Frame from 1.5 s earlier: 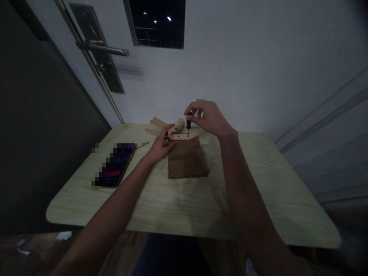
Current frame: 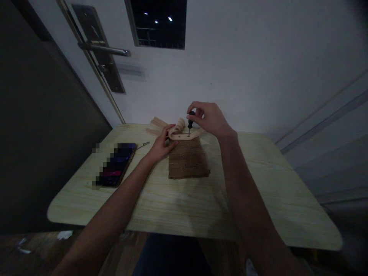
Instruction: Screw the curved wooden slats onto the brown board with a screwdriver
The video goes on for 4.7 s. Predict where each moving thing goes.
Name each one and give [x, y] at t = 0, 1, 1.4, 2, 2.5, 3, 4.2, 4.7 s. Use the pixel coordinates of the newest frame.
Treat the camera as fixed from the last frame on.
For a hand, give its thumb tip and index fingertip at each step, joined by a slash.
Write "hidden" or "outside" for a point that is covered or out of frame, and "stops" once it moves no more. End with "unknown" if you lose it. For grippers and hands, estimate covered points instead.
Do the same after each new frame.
left hand: [179, 143]/[175, 125] [179, 143]/[176, 126] [179, 143]/[175, 126] [179, 143]/[175, 126] [179, 142]/[175, 125] [171, 140]/[175, 125] [166, 140]/[169, 137] [167, 142]/[168, 140]

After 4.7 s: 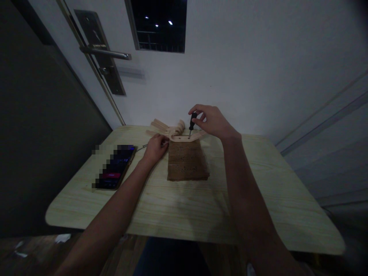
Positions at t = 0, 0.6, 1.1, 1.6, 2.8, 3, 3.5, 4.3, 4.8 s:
right hand: [194, 121]/[188, 116] [194, 121]/[188, 113] [193, 120]/[185, 115] [193, 120]/[185, 114] [187, 118]/[185, 116] [192, 119]/[184, 114] [193, 115]/[187, 113] [193, 118]/[187, 115] [188, 119]/[191, 117]

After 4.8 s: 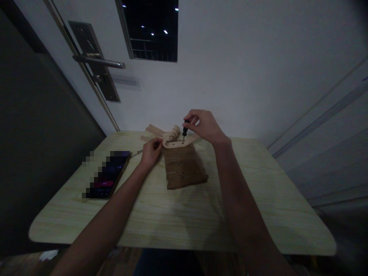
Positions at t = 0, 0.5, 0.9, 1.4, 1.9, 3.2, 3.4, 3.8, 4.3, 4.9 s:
left hand: [163, 143]/[165, 144] [162, 144]/[163, 143] [162, 143]/[163, 143] [163, 145]/[163, 143] [161, 145]/[164, 145] [161, 146]/[165, 145] [161, 146]/[165, 144] [161, 146]/[165, 145] [165, 144]/[165, 145] [170, 145]/[167, 143]
right hand: [182, 125]/[185, 123] [184, 124]/[181, 122] [190, 125]/[177, 118] [185, 126]/[180, 122] [183, 125]/[178, 121] [186, 123]/[180, 119] [186, 123]/[179, 119] [183, 124]/[180, 120] [182, 124]/[181, 123] [183, 125]/[184, 123]

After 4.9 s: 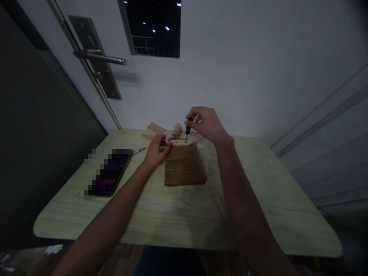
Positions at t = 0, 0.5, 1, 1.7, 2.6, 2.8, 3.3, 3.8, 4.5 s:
right hand: [186, 123]/[186, 121] [187, 123]/[182, 118] [190, 122]/[180, 118] [191, 121]/[181, 118] [186, 122]/[184, 119] [183, 122]/[184, 123] [186, 123]/[189, 121] [188, 124]/[179, 116] [188, 127]/[180, 122]

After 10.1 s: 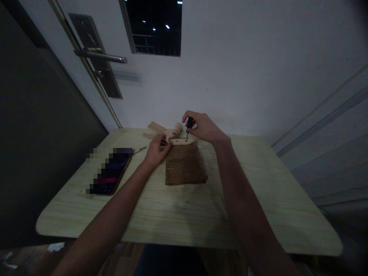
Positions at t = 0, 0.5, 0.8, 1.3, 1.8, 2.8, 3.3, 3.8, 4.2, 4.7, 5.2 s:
right hand: [189, 129]/[184, 125] [189, 130]/[183, 122] [192, 130]/[182, 125] [188, 129]/[181, 122] [187, 130]/[181, 120] [186, 131]/[181, 119] [189, 131]/[180, 120] [188, 132]/[180, 123] [186, 131]/[182, 121] [191, 131]/[180, 124] [188, 131]/[178, 119]

